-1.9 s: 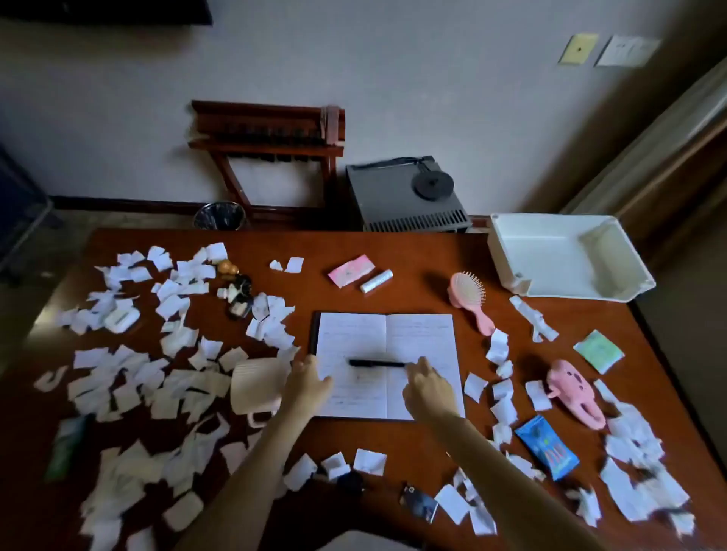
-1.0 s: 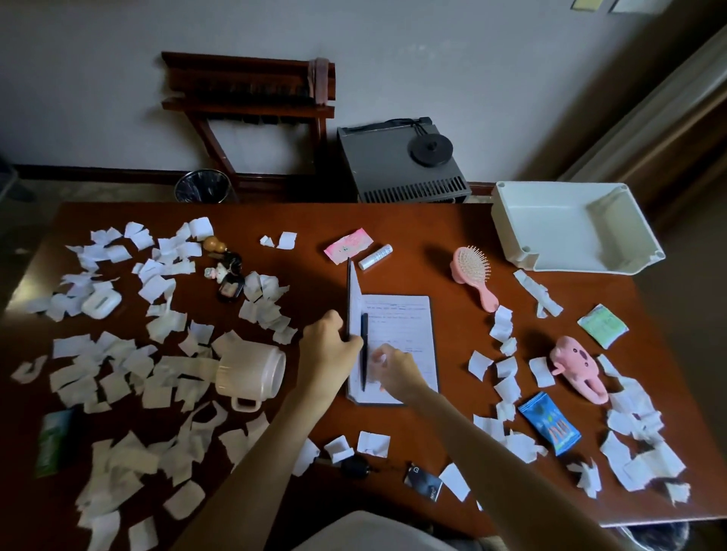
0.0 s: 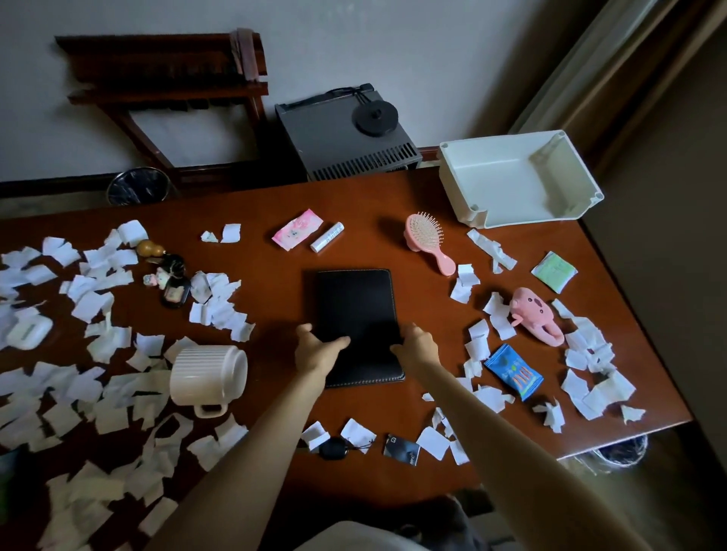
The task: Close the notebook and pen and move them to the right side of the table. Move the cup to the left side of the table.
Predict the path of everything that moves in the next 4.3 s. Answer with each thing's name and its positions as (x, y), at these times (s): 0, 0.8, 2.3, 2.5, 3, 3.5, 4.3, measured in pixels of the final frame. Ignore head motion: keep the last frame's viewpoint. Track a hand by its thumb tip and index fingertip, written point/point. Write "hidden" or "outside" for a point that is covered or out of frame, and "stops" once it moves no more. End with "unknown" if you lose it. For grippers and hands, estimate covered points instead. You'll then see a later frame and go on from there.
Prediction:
black notebook: (358, 325) (543, 287) (561, 279) stops
white ribbed mug: (208, 376) (208, 376) (208, 376) (208, 376) (208, 376) (200, 365) (242, 366)
left hand: (347, 338)/(316, 327) (557, 302)/(522, 287) (566, 280)/(546, 271) (560, 263)/(545, 262) (326, 358)/(305, 354) (172, 387)/(162, 372) (224, 410)/(223, 380)
right hand: (395, 343)/(401, 335) (582, 295)/(585, 286) (600, 278)/(600, 269) (597, 277)/(589, 259) (395, 348)/(365, 315) (221, 380)/(211, 349) (265, 384)/(276, 359)

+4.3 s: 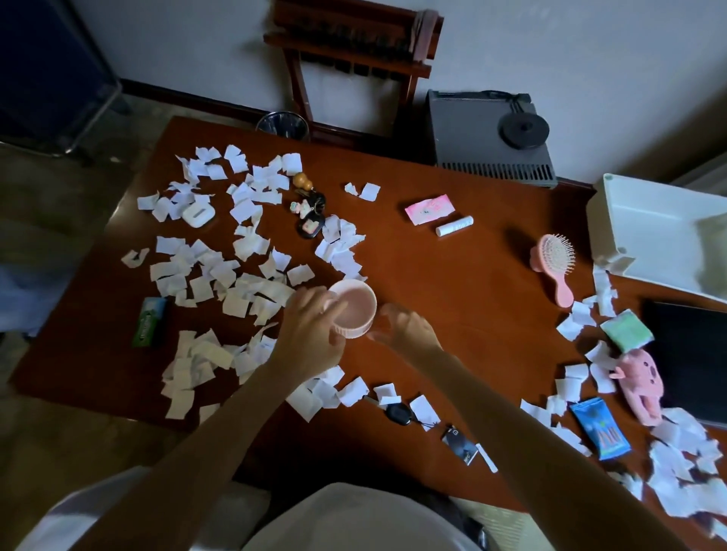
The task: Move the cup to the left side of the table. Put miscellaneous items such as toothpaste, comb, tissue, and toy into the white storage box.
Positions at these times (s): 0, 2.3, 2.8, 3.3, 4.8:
white ribbed mug: (350, 308) (111, 233) (76, 215) (76, 215) hidden
white earbuds case: (199, 214) (199, 214) (195, 214) (190, 217) (589, 318)
green and blue mint tin: (149, 322) (149, 322) (149, 322) (149, 322) (554, 284)
left hand: (331, 336)/(337, 312) (70, 224)/(83, 223) (105, 199)/(121, 199) (115, 230)/(116, 223) (561, 290)/(548, 254)
right hand: (366, 331)/(379, 315) (151, 241)/(163, 243) (180, 219)/(205, 197) (183, 216)/(194, 200) (598, 322)/(606, 310)

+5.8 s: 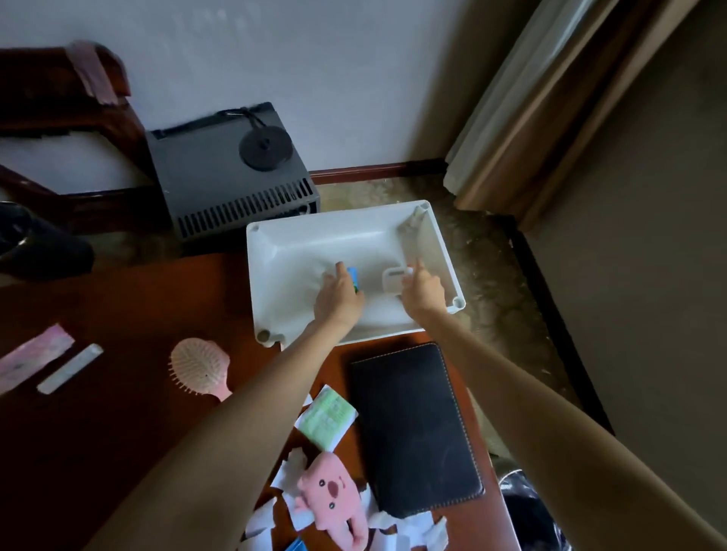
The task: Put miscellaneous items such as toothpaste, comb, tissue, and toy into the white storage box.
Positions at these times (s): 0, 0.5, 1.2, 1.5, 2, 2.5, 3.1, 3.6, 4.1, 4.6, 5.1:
white earbuds case: (396, 279) (391, 277) (405, 245) stops
green and blue mint tin: (352, 281) (359, 288) (385, 249) stops
pink hairbrush: (201, 369) (201, 369) (201, 369) (201, 369) (201, 369) (207, 379) (209, 361) (324, 264) (344, 273) (348, 266) (360, 251)
green tissue packet: (326, 418) (326, 418) (326, 418) (326, 418) (326, 418) (312, 426) (315, 373) (391, 287) (398, 290) (400, 284) (401, 283)
left hand: (357, 288)/(345, 267) (360, 314)/(357, 267) (390, 270)/(380, 234) (394, 273)/(380, 233) (311, 296)/(314, 274) (226, 429)/(213, 418) (221, 390)/(214, 386) (329, 297)/(323, 295) (353, 291)/(342, 289) (355, 283)/(346, 278) (364, 265)/(359, 261)
right hand: (409, 281)/(412, 269) (405, 295)/(390, 271) (413, 264)/(410, 246) (407, 263)/(408, 247) (356, 331)/(349, 316) (319, 409)/(334, 393) (324, 354)/(324, 346) (413, 272)/(403, 262) (405, 295)/(409, 270) (405, 300)/(410, 280) (405, 293)/(408, 279)

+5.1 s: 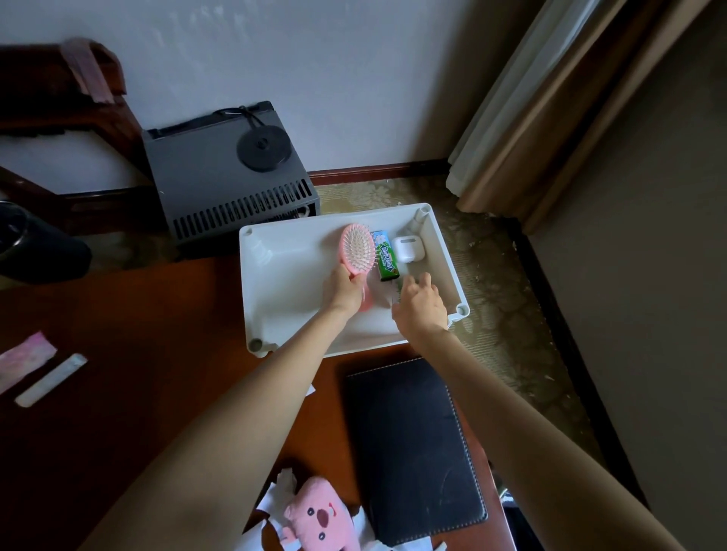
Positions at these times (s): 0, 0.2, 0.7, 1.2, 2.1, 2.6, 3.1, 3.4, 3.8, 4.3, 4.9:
pink plush toy: (320, 518) (320, 518) (320, 518) (316, 502) (352, 411) (328, 295) (324, 293) (323, 281) (321, 266) stops
blue snack packet: outside outside outside outside (292, 468) (289, 272) (301, 270) (285, 267) (287, 261) (287, 265) (288, 272)
left hand: (362, 271)/(356, 267) (364, 272)/(360, 273) (329, 292)/(334, 276) (251, 541)/(249, 524) (268, 476)/(264, 478) (256, 261)/(257, 256) (277, 282)/(277, 252) (278, 299)/(284, 276) (283, 284)/(290, 256) (272, 282)/(275, 256) outside
right hand: (405, 301)/(408, 286) (406, 301)/(408, 285) (390, 327)/(388, 303) outside/(316, 480) (313, 436)/(361, 396) (301, 291)/(340, 272) (308, 306)/(342, 285) (308, 297)/(338, 300) (311, 278)/(326, 304) (318, 298)/(325, 293) (36, 453)/(9, 404)

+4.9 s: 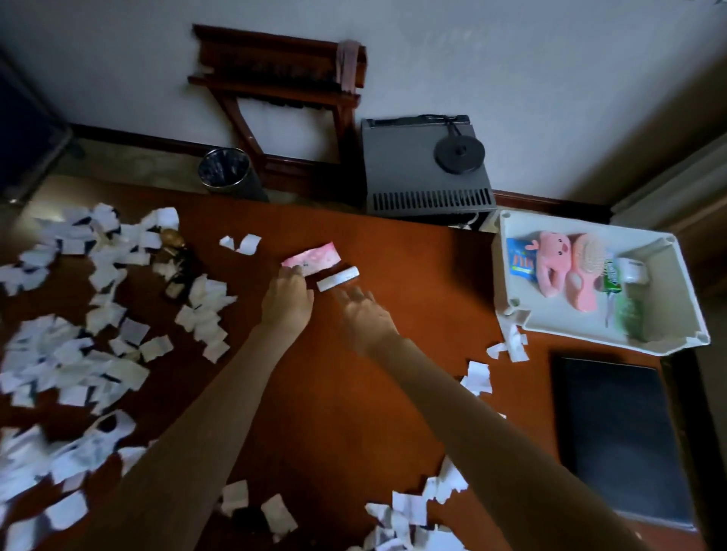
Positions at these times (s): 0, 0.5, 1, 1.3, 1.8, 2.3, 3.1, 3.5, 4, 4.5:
pink wipes packet: (311, 259) (316, 259) (357, 260) (488, 277) (584, 310) (562, 319) (580, 322) (563, 322) stops
small white tube: (337, 278) (332, 282) (403, 270) (539, 286) (628, 308) (595, 305) (607, 301) (607, 311) stops
left hand: (307, 284)/(296, 262) (303, 273)/(295, 259) (341, 278)/(331, 253) (466, 289)/(463, 263) (558, 303)/(558, 288) (541, 312)/(552, 291) (561, 299)/(558, 291) (414, 364)/(401, 336) (111, 401)/(118, 386) (103, 308)/(109, 291)
right hand: (347, 321)/(334, 283) (347, 286)/(339, 268) (407, 281)/(415, 282) (546, 304)/(551, 309) (649, 309)/(655, 323) (609, 297)/(616, 313) (631, 322)/(629, 313) (498, 392)/(482, 362) (187, 405)/(191, 376) (165, 285)/(181, 277)

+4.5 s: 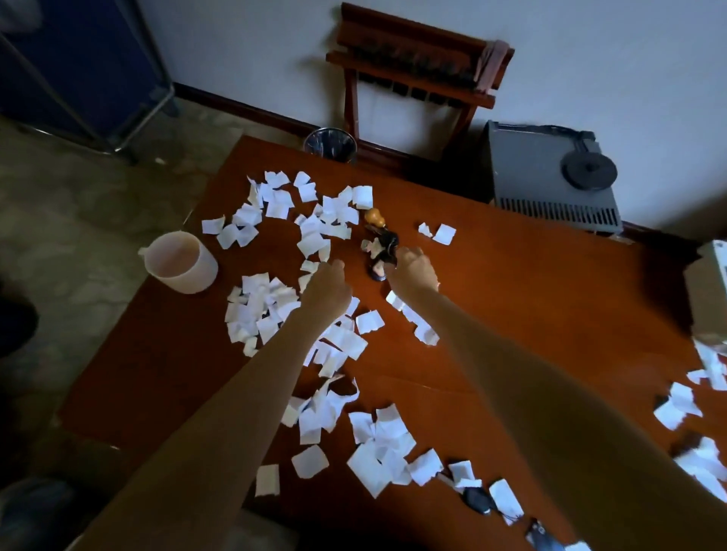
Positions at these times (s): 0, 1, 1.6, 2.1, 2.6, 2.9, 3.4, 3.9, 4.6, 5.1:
keychain bunch with wooden gourd: (381, 244) (416, 281) (453, 408) (470, 424) (510, 393) (582, 381) outside outside outside (708, 308)
black car key with card tag: (504, 517) (504, 517) (504, 517) (483, 486) (529, 479) (623, 435) outside outside outside outside
left hand: (343, 277)/(339, 260) (437, 300)/(423, 276) (483, 438)/(467, 431) (500, 457)/(479, 450) (544, 425)/(518, 421) (624, 415)/(601, 413) outside outside outside outside
right hand: (391, 263)/(396, 256) (441, 270)/(434, 274) (519, 480)/(519, 470) (524, 496)/(523, 477) (565, 466)/(556, 462) (660, 435)/(646, 431) outside outside outside outside

